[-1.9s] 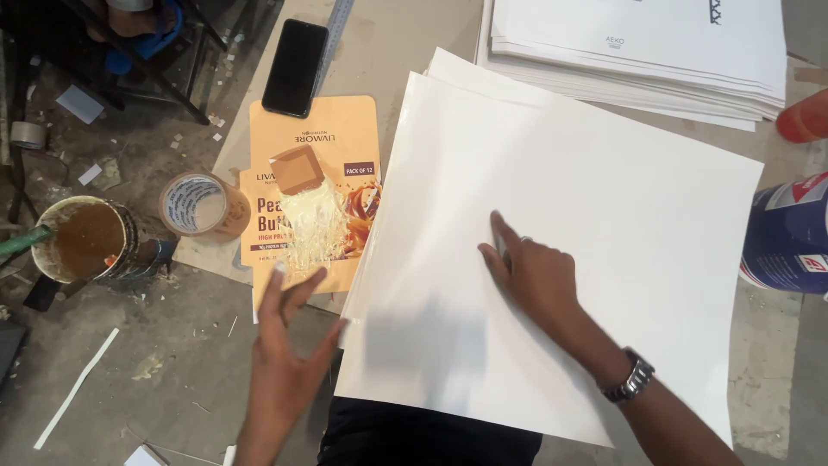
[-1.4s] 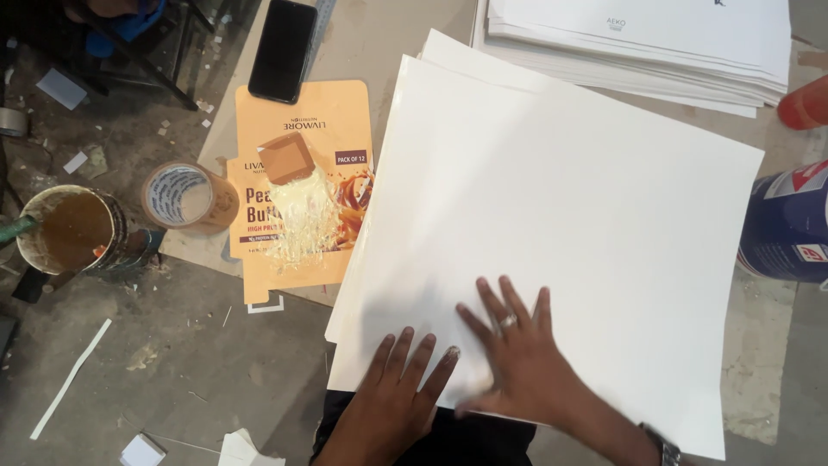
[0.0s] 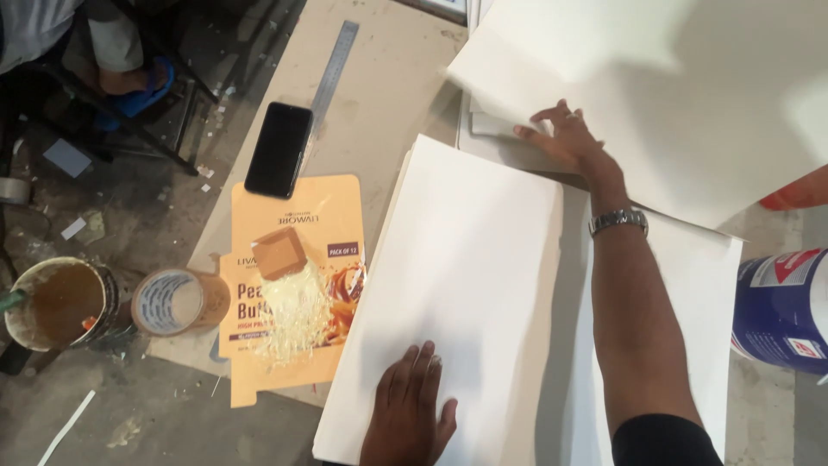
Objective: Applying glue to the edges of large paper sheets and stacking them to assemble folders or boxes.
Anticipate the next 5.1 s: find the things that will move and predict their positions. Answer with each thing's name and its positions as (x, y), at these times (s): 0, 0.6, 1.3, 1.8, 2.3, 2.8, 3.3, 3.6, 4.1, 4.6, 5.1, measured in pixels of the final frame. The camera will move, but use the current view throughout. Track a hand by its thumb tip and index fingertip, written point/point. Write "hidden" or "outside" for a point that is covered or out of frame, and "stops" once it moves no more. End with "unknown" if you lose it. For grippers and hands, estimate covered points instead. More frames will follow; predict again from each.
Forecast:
large white printed paper sheet: (660, 84) (653, 90) (657, 90) (642, 89) (625, 120) stops
left hand: (451, 405)/(433, 362) (450, 390)/(433, 344) (450, 390)/(432, 343) (451, 392)/(433, 344) (459, 384)/(435, 332) (314, 342)/(292, 308) (322, 320)/(305, 290) (298, 341)/(291, 320) (339, 264)/(359, 233) (419, 158)/(430, 142) (417, 151)/(428, 140)
right hand: (515, 134)/(533, 120) (512, 145)/(531, 128) (511, 144)/(531, 128) (502, 157)/(525, 124) (470, 263)/(471, 244) (447, 284)/(468, 243) (447, 284)/(468, 244) (444, 281)/(478, 240) (449, 269)/(477, 237) stops

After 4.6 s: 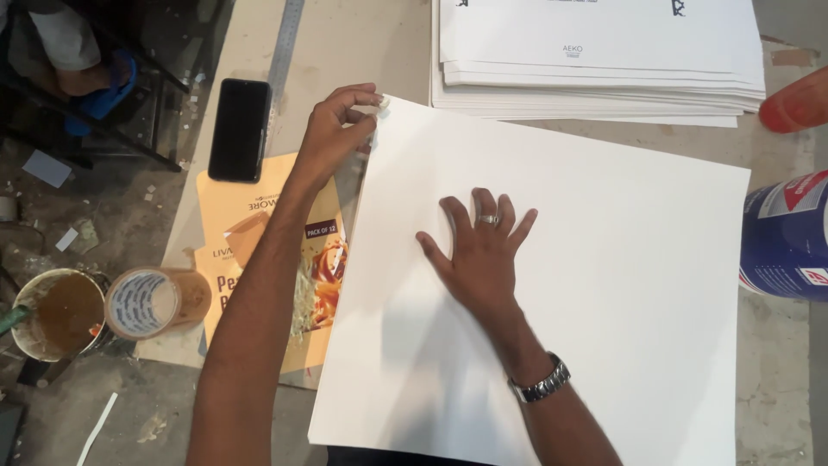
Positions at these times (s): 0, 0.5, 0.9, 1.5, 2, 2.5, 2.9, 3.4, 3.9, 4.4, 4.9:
left hand: (374, 124)/(383, 104) (373, 116)/(383, 102) (364, 110)/(379, 97) (358, 128)/(374, 123) (370, 103)/(387, 98) (361, 164)/(372, 159) (343, 253)/(358, 245) (313, 395)/(328, 392) (306, 391)/(328, 382) (294, 435)/(316, 413) (322, 315)/(337, 286)

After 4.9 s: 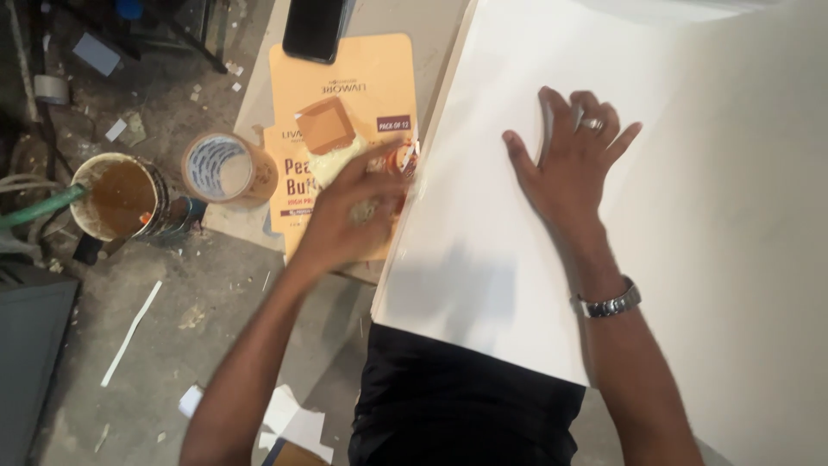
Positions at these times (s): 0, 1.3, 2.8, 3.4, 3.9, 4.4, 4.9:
large white printed paper sheet: (615, 207) (615, 207) (615, 207) (615, 207) (615, 207) (615, 207) (646, 214)
left hand: (391, 209)/(408, 180) (418, 159)/(432, 153) (376, 256)/(407, 229) (444, 4)/outside (441, 1)/outside (426, 158)/(428, 152) (480, 371)/(515, 303)
right hand: (506, 137)/(545, 96) (500, 150)/(533, 97) (507, 148)/(542, 99) (491, 154)/(524, 99) (492, 154)/(525, 101) (494, 153)/(529, 100) (522, 162)/(536, 132)

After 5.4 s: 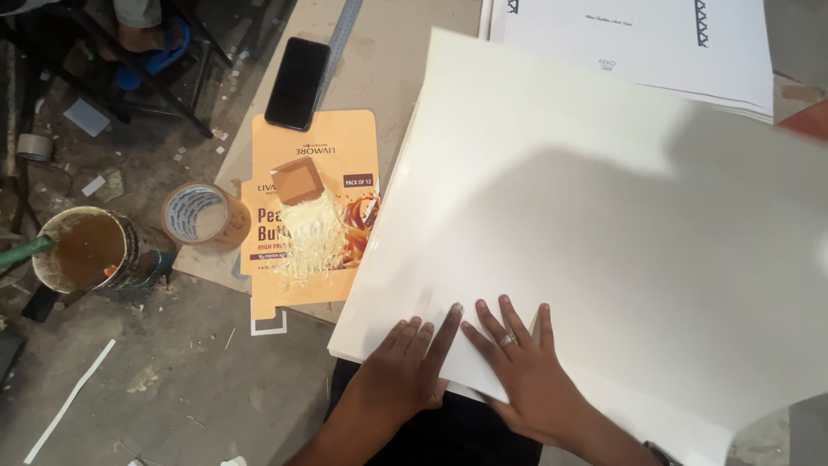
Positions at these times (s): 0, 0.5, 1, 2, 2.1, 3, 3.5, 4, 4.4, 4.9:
large white printed paper sheet: (595, 239) (658, 137) (651, 41) (629, 51) stops
left hand: (435, 387)/(449, 314) (462, 346)/(448, 297) (463, 340)/(441, 291) (469, 341)/(450, 288) (470, 331)/(451, 278) (351, 249)/(341, 214) (336, 272)/(329, 254) (320, 303)/(312, 279) (290, 303)/(298, 271) (368, 197)/(384, 168)
right hand: (472, 393)/(464, 318) (538, 162)/(531, 134) (522, 62)/(528, 59) (478, 182)/(479, 169) (472, 210)/(473, 187) (465, 218)/(484, 177) (464, 218)/(483, 176) (464, 217)/(483, 176) (464, 217)/(481, 176) (456, 202)/(481, 172)

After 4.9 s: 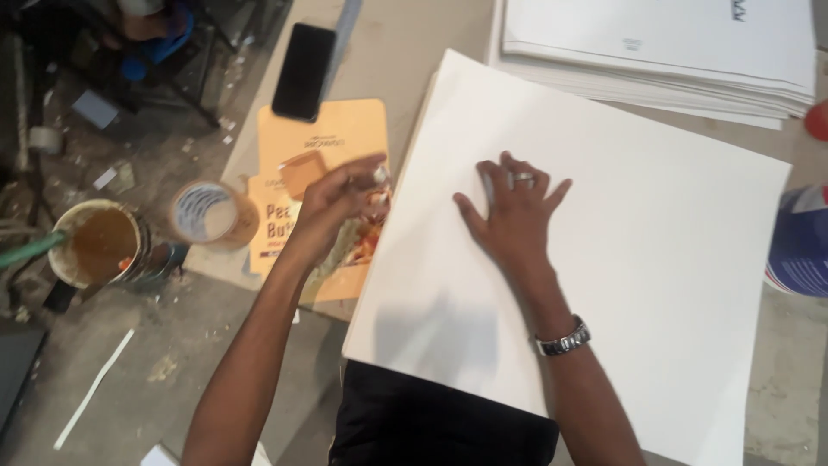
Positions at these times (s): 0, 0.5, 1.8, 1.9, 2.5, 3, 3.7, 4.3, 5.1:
left hand: (365, 199)/(382, 167) (433, 74)/(441, 62) (428, 83)/(436, 88) (425, 79)/(437, 80) (423, 96)/(436, 95) (401, 180)/(417, 172) (342, 358)/(356, 351) (342, 340)/(362, 327) (420, 97)/(445, 66)

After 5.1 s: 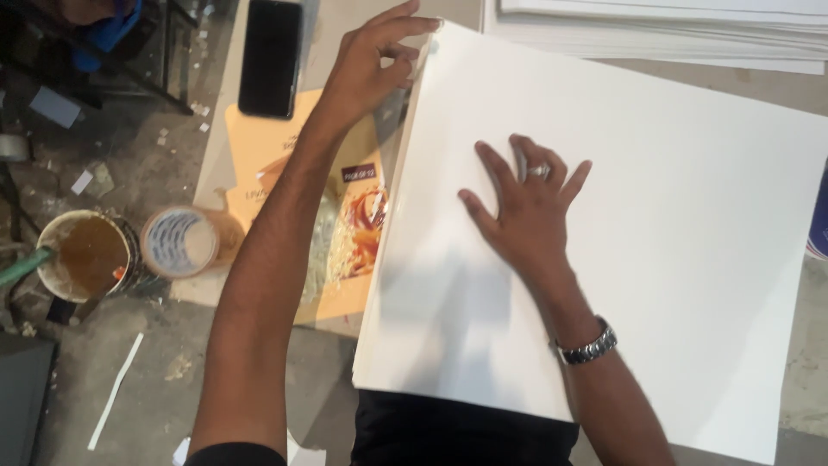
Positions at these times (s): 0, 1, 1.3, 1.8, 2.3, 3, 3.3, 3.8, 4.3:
left hand: (405, 64)/(432, 22) (408, 56)/(434, 44) (407, 135)/(422, 124) (370, 308)/(379, 302) (349, 381)/(368, 357) (362, 303)/(384, 292) (383, 251)/(395, 236) (392, 172)/(394, 175) (409, 127)/(449, 109)
right hand: (464, 196)/(483, 149) (463, 194)/(483, 148) (465, 195)/(485, 148) (472, 191)/(494, 147) (478, 198)/(501, 152) (474, 199)/(497, 155) (471, 198)/(493, 156) stops

